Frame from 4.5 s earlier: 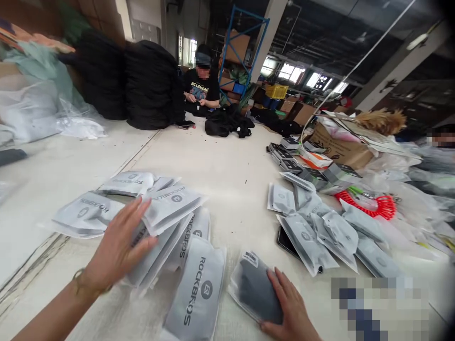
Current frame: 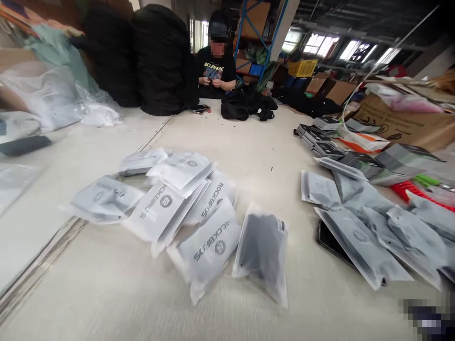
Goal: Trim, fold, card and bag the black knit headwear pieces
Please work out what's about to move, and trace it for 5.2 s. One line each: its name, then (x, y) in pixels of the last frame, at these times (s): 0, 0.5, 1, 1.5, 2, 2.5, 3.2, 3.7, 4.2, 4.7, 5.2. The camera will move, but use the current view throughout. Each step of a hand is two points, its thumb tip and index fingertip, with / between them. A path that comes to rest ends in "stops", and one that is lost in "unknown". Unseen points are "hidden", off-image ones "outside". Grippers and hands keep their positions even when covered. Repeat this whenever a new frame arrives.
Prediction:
frosted ROCKBROS bag: (262, 251) (261, 233) (240, 297) (246, 318) outside outside outside outside outside outside outside
right hand: (225, 316)/(221, 300) (254, 292)/(259, 262) outside/(289, 338) outside/(283, 328) outside outside/(268, 330) outside outside outside outside outside

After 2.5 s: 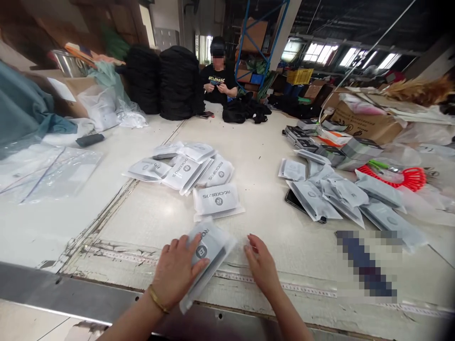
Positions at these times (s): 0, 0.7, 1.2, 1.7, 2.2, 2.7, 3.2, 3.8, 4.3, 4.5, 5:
frosted ROCKBROS bag: (206, 256) (186, 264) (182, 275) (183, 274) (184, 273) (190, 268) (191, 265) (189, 277) (148, 236) (137, 224) (136, 227)
black knit headwear: hidden hidden hidden hidden hidden hidden hidden hidden (244, 244) (257, 261) (279, 238)
left hand: (205, 257)/(201, 235) (183, 314)/outside (184, 311)/outside unknown
right hand: (246, 248)/(246, 239) (185, 305)/(187, 327) (227, 243)/(228, 253) (228, 241)/(227, 249) (218, 246)/(220, 254) (214, 259)/(214, 267) (202, 262)/(201, 258) (198, 270)/(198, 254) (260, 239)/(261, 233) (269, 236)/(270, 232) (256, 248)/(260, 232)

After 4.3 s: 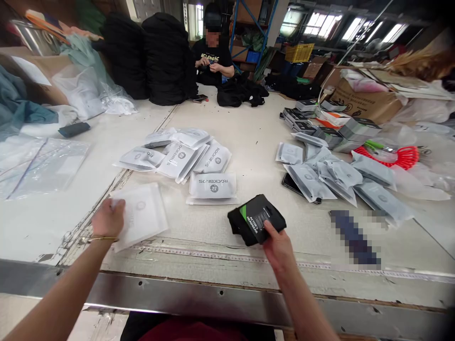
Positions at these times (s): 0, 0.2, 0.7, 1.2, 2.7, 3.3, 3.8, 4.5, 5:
frosted ROCKBROS bag: (145, 222) (135, 213) (100, 218) stops
frosted ROCKBROS bag: (213, 188) (213, 188) (213, 188) (213, 188) (213, 190) (192, 196) (196, 214) (182, 234) (188, 243)
black knit headwear: (242, 225) (254, 241) (276, 218) (274, 221) (251, 199) (240, 209) stops
black and green header card: (261, 217) (258, 222) (264, 218) (236, 231) (283, 250) stops
right hand: (258, 220)/(259, 215) (266, 217)/(267, 213) (253, 229)/(258, 214) (227, 245)/(229, 226) (245, 209)/(257, 199) (225, 223)/(228, 211) (192, 244)/(192, 251) (215, 214)/(217, 220) (205, 244)/(212, 241)

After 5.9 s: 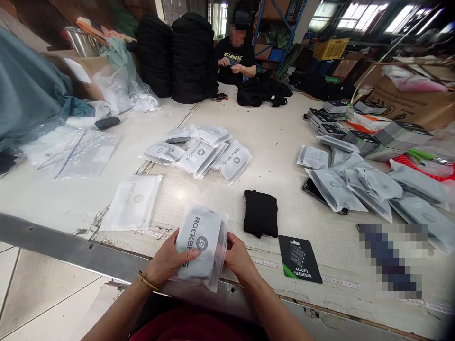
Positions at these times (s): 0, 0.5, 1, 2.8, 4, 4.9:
frosted ROCKBROS bag: (201, 246) (204, 242) (206, 245) (149, 204) stops
black knit headwear: hidden hidden (222, 246) (222, 250) (224, 247) (208, 220)
left hand: (199, 251)/(196, 236) (201, 247)/(200, 233) (197, 238)/(199, 230) (226, 250)/(217, 234) (188, 223)/(201, 219) (164, 202)/(166, 194)

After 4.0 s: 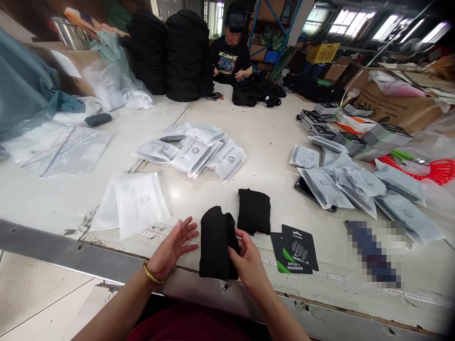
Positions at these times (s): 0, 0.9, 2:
black knit headwear: (218, 244) (202, 218) (186, 259)
left hand: (182, 221)/(196, 217) (157, 199)/(159, 192) (119, 259)/(140, 255)
right hand: (224, 244)/(228, 232) (246, 222)/(248, 210) (228, 292)/(222, 287)

